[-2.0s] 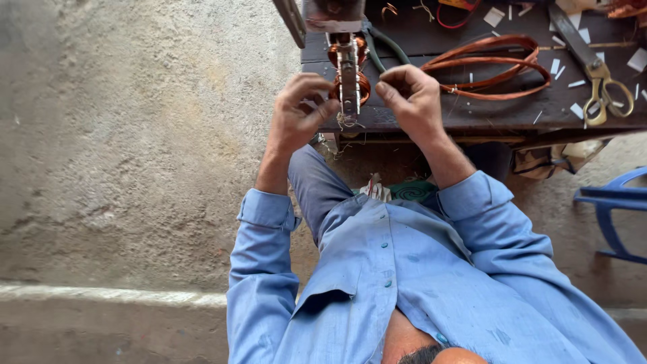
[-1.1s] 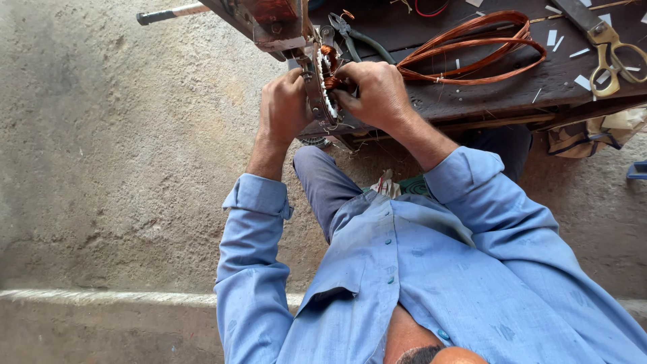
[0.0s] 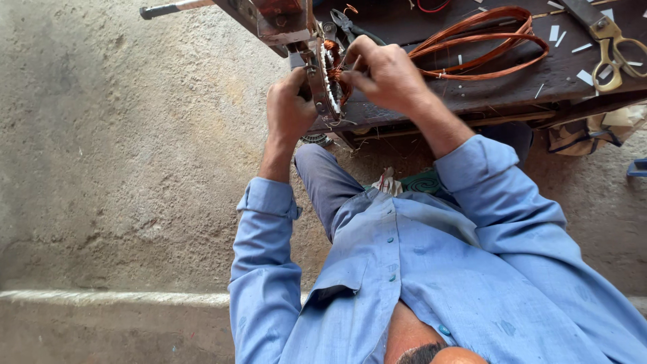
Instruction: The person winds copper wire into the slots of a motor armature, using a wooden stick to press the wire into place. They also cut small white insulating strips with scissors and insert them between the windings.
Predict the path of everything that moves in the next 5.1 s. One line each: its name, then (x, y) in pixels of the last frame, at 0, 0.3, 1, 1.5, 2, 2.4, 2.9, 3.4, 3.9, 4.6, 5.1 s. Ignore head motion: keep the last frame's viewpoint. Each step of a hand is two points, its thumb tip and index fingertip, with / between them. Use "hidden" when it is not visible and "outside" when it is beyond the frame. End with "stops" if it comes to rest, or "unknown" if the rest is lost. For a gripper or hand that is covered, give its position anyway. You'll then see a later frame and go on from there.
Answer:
left hand: (319, 87)/(310, 85) (317, 92)/(313, 93) (320, 88)/(307, 89) (320, 83)/(312, 73) (323, 92)/(313, 82) (298, 112)/(307, 99) (302, 111)/(307, 101) (308, 114)/(313, 97) (311, 105)/(313, 93) (320, 120)/(324, 84) (321, 113)/(314, 95)
right hand: (348, 74)/(352, 60) (348, 102)/(338, 87) (352, 86)/(346, 69) (338, 82)/(341, 75) (352, 92)/(333, 84) (342, 81)/(332, 79) (349, 75)/(339, 65) (353, 75)/(341, 63) (353, 78)/(342, 68) stops

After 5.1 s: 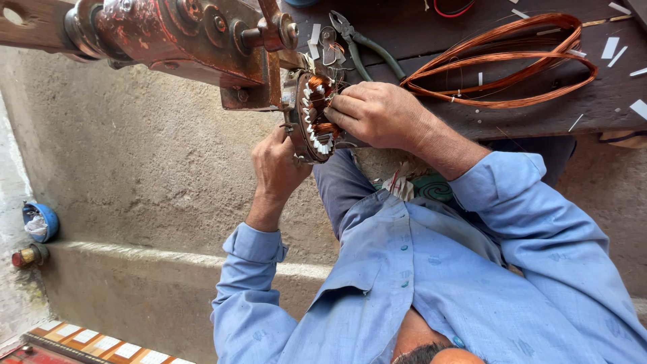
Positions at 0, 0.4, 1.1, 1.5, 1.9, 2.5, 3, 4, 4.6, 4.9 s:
left hand: (315, 146)/(306, 131) (327, 147)/(319, 131) (324, 145)/(306, 122) (327, 147)/(323, 129) (324, 155)/(322, 132) (324, 155)/(323, 136) (326, 155)/(320, 131) (330, 158)/(323, 129) (338, 158)/(330, 117) (326, 156)/(319, 108)
right hand: (346, 123)/(331, 111) (345, 121)/(330, 109) (347, 122)/(332, 108) (345, 123)/(332, 110) (344, 122)/(333, 108) (332, 119)/(332, 102) (330, 110)/(343, 104) (337, 109)/(352, 110) (346, 102)/(341, 99) (347, 100)/(342, 94)

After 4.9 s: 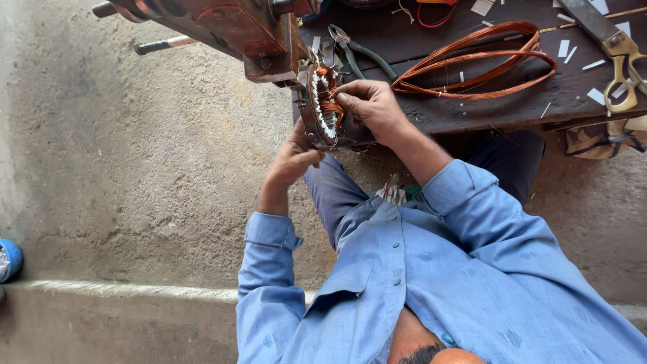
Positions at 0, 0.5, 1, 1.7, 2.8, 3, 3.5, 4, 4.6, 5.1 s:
left hand: (320, 153)/(313, 107) (311, 106)/(311, 95) (311, 99)/(310, 90) (317, 108)/(311, 91) (320, 110)/(317, 98) (318, 109)/(311, 100) (324, 110)/(320, 98) (307, 107)/(307, 101) (305, 110)/(303, 104) (305, 101)/(302, 96)
right hand: (340, 95)/(336, 91) (335, 110)/(332, 100) (336, 119)/(328, 110) (328, 111)/(320, 90) (335, 105)/(334, 93) (339, 103)/(333, 96) (338, 97)/(331, 89) (336, 96)/(334, 87) (328, 94)/(344, 94) (331, 88)/(345, 90)

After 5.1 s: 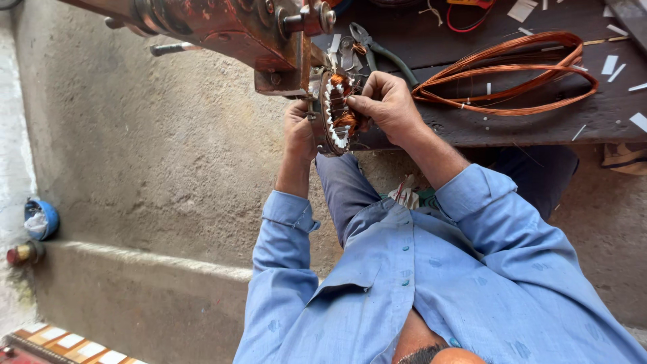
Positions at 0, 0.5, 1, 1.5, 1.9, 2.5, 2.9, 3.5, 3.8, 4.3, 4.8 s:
left hand: (324, 107)/(321, 100) (312, 111)/(316, 104) (334, 116)/(336, 110) (338, 117)/(341, 100) (333, 117)/(339, 100) (337, 116)/(339, 97) (340, 123)/(343, 98) (335, 119)/(333, 101) (336, 118)/(328, 108) (320, 112)/(326, 102) (331, 112)/(333, 99)
right hand: (351, 97)/(365, 100) (366, 94)/(368, 87) (368, 122)/(352, 113) (371, 136)/(351, 129) (367, 132)/(354, 119) (369, 126)/(351, 124) (345, 114)/(346, 97) (349, 118)/(344, 100) (338, 117)/(340, 102) (352, 107)/(347, 98) (357, 101)/(352, 94)

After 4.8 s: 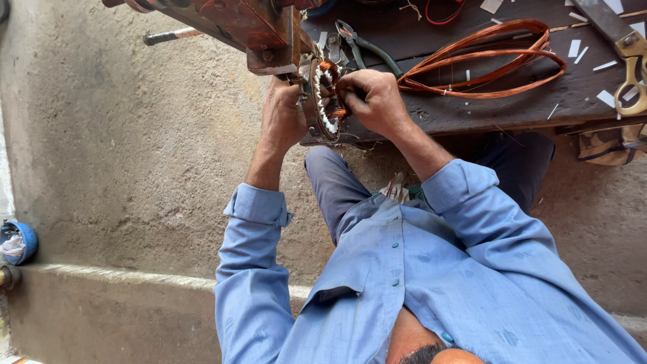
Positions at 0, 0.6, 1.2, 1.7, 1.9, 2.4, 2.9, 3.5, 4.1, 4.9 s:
left hand: (319, 103)/(321, 89) (317, 114)/(320, 96) (306, 105)/(305, 101) (311, 104)/(307, 97) (309, 102)/(307, 96) (306, 98)/(306, 96) (325, 111)/(323, 107) (325, 110)/(330, 108) (318, 92)/(324, 95) (319, 101)/(323, 96)
right hand: (344, 91)/(340, 84) (341, 87)/(339, 83) (331, 93)/(338, 89) (337, 93)/(337, 90) (336, 93)/(338, 90) (339, 82)/(340, 82) (351, 105)/(349, 92) (347, 113)/(345, 104) (348, 123)/(330, 110) (348, 127)/(331, 116)

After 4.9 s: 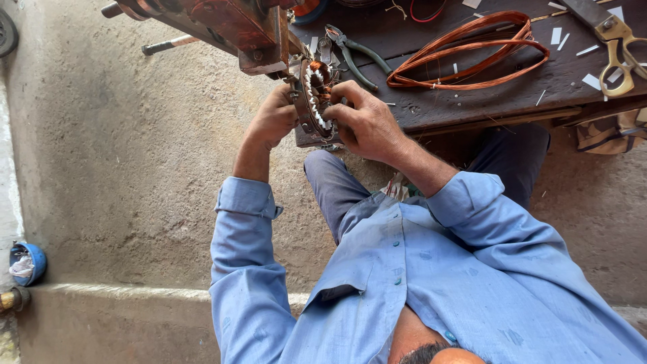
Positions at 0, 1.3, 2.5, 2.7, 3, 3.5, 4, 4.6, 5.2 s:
left hand: (315, 101)/(319, 96) (318, 109)/(308, 96) (314, 105)/(315, 95) (297, 108)/(304, 98) (304, 103)/(298, 104) (305, 101)/(301, 93) (298, 111)/(303, 97) (301, 138)/(314, 114) (302, 136)/(316, 110)
right hand: (344, 123)/(328, 114) (332, 104)/(326, 94) (332, 91)/(334, 89) (328, 91)/(333, 88) (326, 91)/(331, 89) (330, 94)/(334, 92) (353, 95)/(345, 81) (336, 120)/(334, 113) (338, 108)/(323, 102)

